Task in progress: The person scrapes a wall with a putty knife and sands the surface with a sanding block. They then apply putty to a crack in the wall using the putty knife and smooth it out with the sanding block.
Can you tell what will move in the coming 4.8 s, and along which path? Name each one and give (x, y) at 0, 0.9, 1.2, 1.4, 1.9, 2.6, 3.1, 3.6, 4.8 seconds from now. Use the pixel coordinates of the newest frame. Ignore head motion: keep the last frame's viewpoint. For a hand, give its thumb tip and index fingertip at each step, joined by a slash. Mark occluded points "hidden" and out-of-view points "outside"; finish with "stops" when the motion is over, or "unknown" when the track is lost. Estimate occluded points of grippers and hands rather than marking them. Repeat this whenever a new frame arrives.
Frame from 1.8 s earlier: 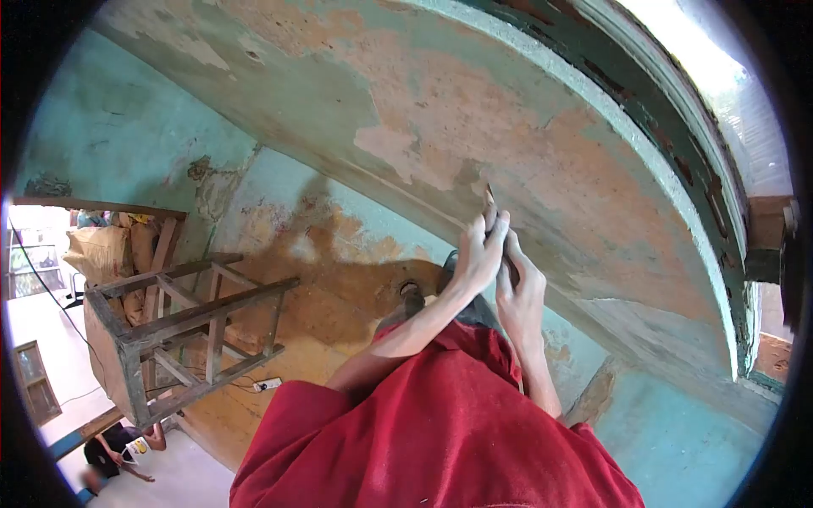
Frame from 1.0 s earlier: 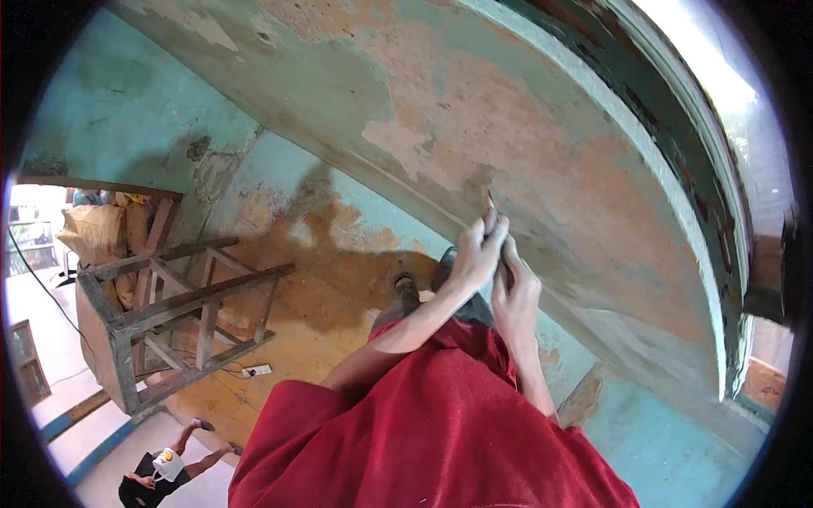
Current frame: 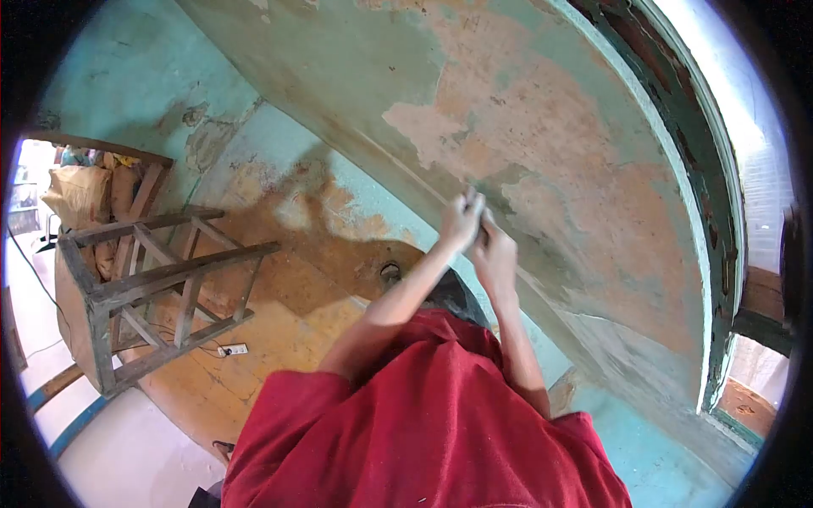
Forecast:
metal putty knife: (475, 210) (437, 186) (439, 184) (435, 179) (430, 177) (426, 169) (430, 172) (435, 176) (427, 164)
small folded sanding pad: (470, 201) (435, 198) (435, 193) (431, 187) (425, 186) (424, 180) (428, 184) (433, 190) (424, 177)
left hand: (480, 194)/(476, 210) (440, 191)/(431, 177) (439, 190)/(427, 173) (434, 186)/(435, 189) (426, 180)/(430, 185) (425, 187)/(426, 176) (426, 182)/(427, 176) (430, 186)/(424, 171) (425, 178)/(416, 156)
right hand: (482, 233)/(481, 217) (449, 219)/(451, 200) (448, 216)/(452, 197) (447, 215)/(451, 199) (434, 211)/(447, 197) (420, 213)/(433, 205) (423, 214)/(430, 211) (427, 214)/(439, 200) (421, 206)/(430, 199)

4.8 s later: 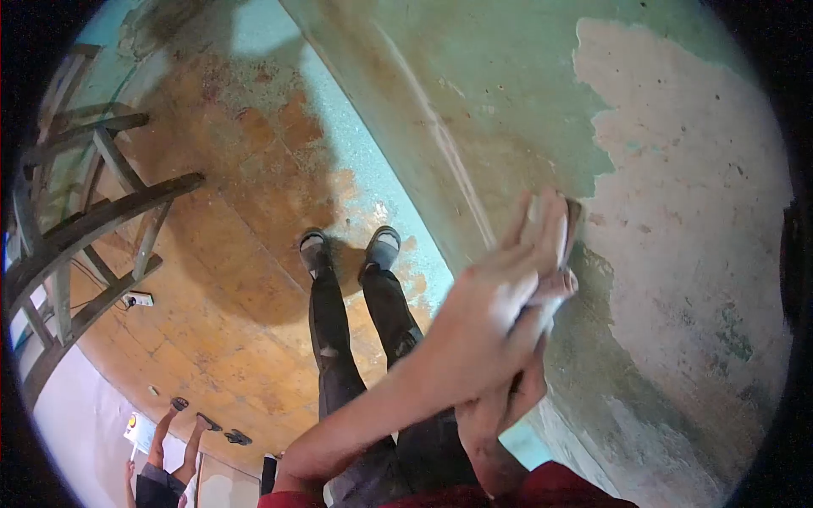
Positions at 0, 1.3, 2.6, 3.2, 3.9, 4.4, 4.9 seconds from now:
metal putty knife: (568, 244) (608, 241) (605, 242) (618, 222) (620, 253) (616, 241) (617, 145)
small folded sanding pad: (554, 287) (593, 298) (583, 287) (598, 274) (594, 301) (592, 294) (593, 198)
left hand: (553, 290)/(557, 207) (573, 315)/(597, 196) (587, 296)/(583, 266) (602, 302)/(606, 232) (591, 249)/(576, 159) (608, 304)/(596, 299) (620, 237)/(597, 238)
right hand: (504, 354)/(518, 314) (497, 393)/(532, 335) (524, 366)/(566, 307) (533, 364)/(557, 297) (540, 369)/(572, 294) (590, 354)/(572, 290) (530, 338)/(559, 259)

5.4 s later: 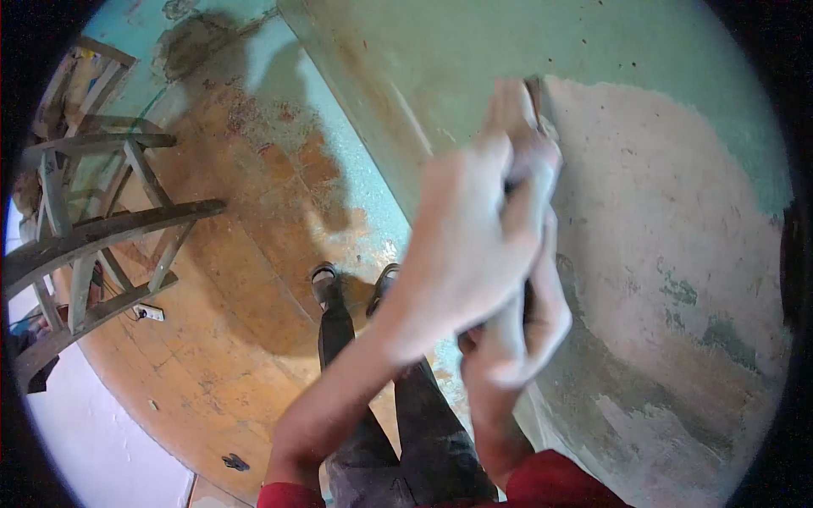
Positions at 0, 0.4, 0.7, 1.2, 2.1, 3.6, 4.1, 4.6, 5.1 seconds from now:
metal putty knife: (539, 117) (521, 88) (529, 126) (533, 133) (490, 66) (536, 159) (501, 112) (458, 328) (526, 271)
small folded sanding pad: (531, 152) (507, 122) (516, 165) (523, 170) (484, 94) (523, 208) (482, 142) (423, 332) (515, 305)
left hand: (542, 165)/(527, 129) (538, 158)/(531, 186) (531, 181)/(523, 154) (539, 174)/(533, 187) (499, 106)/(483, 149) (512, 162)/(503, 152) (499, 145)/(485, 173) (438, 331)/(440, 324) (525, 297)/(514, 240)
right hand: (504, 268)/(517, 218) (488, 268)/(507, 211) (485, 270)/(508, 216) (494, 275)/(509, 225) (466, 217)/(484, 164) (508, 272)/(497, 234) (453, 244)/(463, 207) (459, 359)/(464, 332) (496, 331)/(517, 300)

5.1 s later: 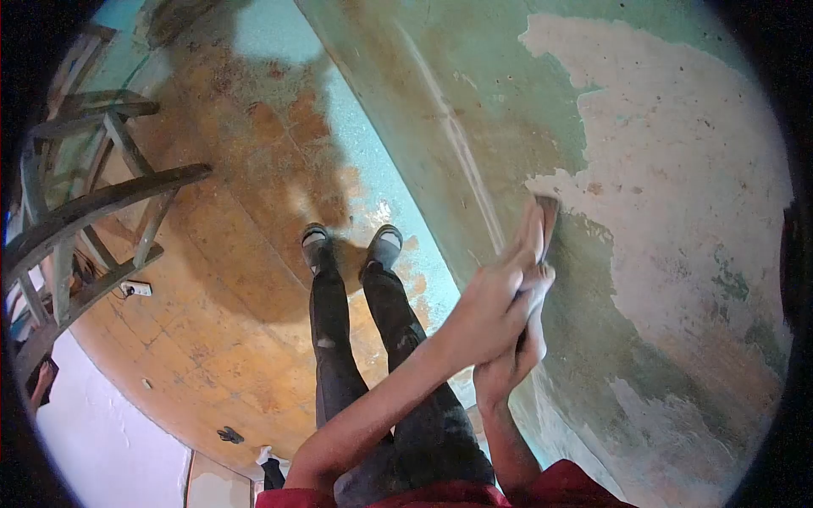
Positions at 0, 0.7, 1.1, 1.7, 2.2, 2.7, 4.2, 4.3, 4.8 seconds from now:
metal putty knife: (546, 239) (565, 205) (579, 235) (586, 201) (580, 193) (571, 187) (513, 81) (519, 113) (494, 61)
small folded sanding pad: (533, 277) (538, 241) (563, 277) (570, 239) (559, 226) (557, 233) (496, 116) (497, 144) (478, 95)
left hand: (546, 269)/(535, 202) (549, 252)/(545, 182) (567, 268)/(567, 224) (571, 260)/(553, 268) (564, 229)/(557, 174) (569, 220)/(556, 146) (494, 120)/(483, 85) (519, 134)/(502, 76) (493, 91)/(471, 44)
right hand: (509, 305)/(532, 270) (477, 316)/(487, 278) (519, 322)/(528, 292) (524, 315)/(542, 266) (508, 321)/(514, 276) (528, 288)/(541, 249) (436, 211)/(458, 180) (461, 231)/(475, 200) (451, 197)/(471, 160)

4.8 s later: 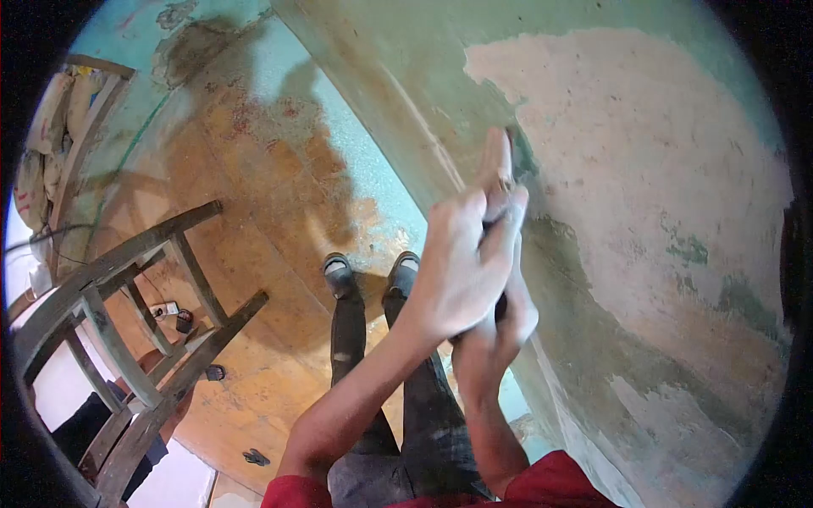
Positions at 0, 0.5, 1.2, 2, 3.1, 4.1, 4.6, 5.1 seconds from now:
metal putty knife: (512, 165) (511, 161) (545, 217) (502, 93) (492, 101) (435, 40) (410, 21) (409, 28)
small folded sanding pad: (499, 201) (508, 199) (530, 253) (494, 132) (481, 143) (426, 77) (396, 49) (402, 60)
left hand: (511, 201)/(492, 146) (516, 198)/(514, 180) (536, 249)/(524, 188) (508, 141)/(501, 112) (476, 124)/(470, 75) (434, 85)/(436, 66) (406, 42)/(400, 19) (411, 56)/(407, 39)
right hand: (478, 284)/(492, 246) (492, 271)/(512, 235) (502, 306)/(515, 266) (475, 226)/(502, 174) (462, 196)/(470, 157) (409, 173)/(436, 130) (382, 159)/(414, 132) (396, 142)/(412, 109)

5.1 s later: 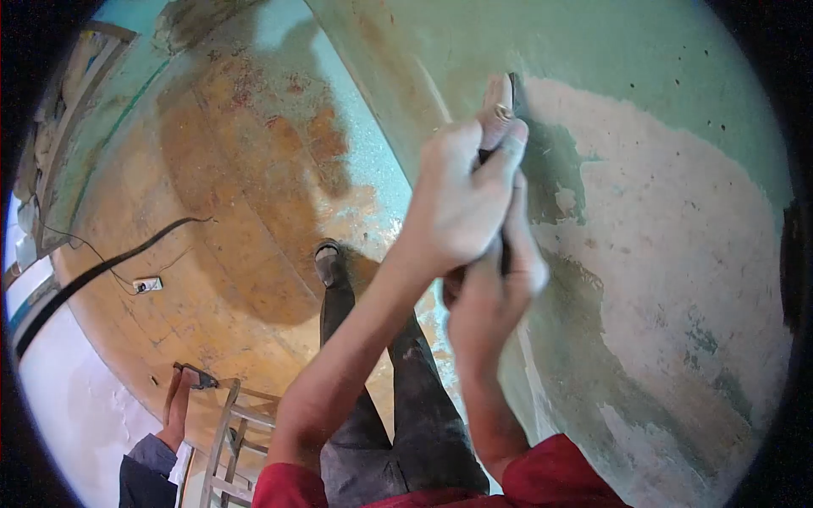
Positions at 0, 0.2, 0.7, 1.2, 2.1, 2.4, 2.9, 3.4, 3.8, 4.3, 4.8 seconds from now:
metal putty knife: (513, 99) (525, 122) (515, 96) (424, 239) (435, 352) (441, 352) (448, 362) (454, 370) (516, 291) (517, 298) (533, 277)
small folded sanding pad: (495, 128) (516, 164) (509, 141) (404, 224) (415, 254) (439, 163) (481, 168) (497, 202) (415, 266) (473, 282) (522, 297)
left hand: (512, 136)/(499, 99) (530, 165)/(520, 118) (506, 132)/(498, 105) (407, 227)/(397, 229) (423, 245)/(428, 264) (448, 166)/(450, 165) (482, 162)/(480, 178) (500, 198)/(499, 196) (425, 261)/(429, 259) (481, 289)/(476, 272) (529, 311)/(528, 289)
right hand: (484, 227)/(494, 185) (495, 241)/(508, 199) (488, 222)/(509, 179) (419, 266)/(434, 239) (439, 374)/(438, 353) (445, 373)/(445, 353) (446, 371)/(447, 351) (447, 371)/(446, 354) (492, 333)/(517, 300) (499, 335)/(519, 304) (491, 341)/(503, 313)

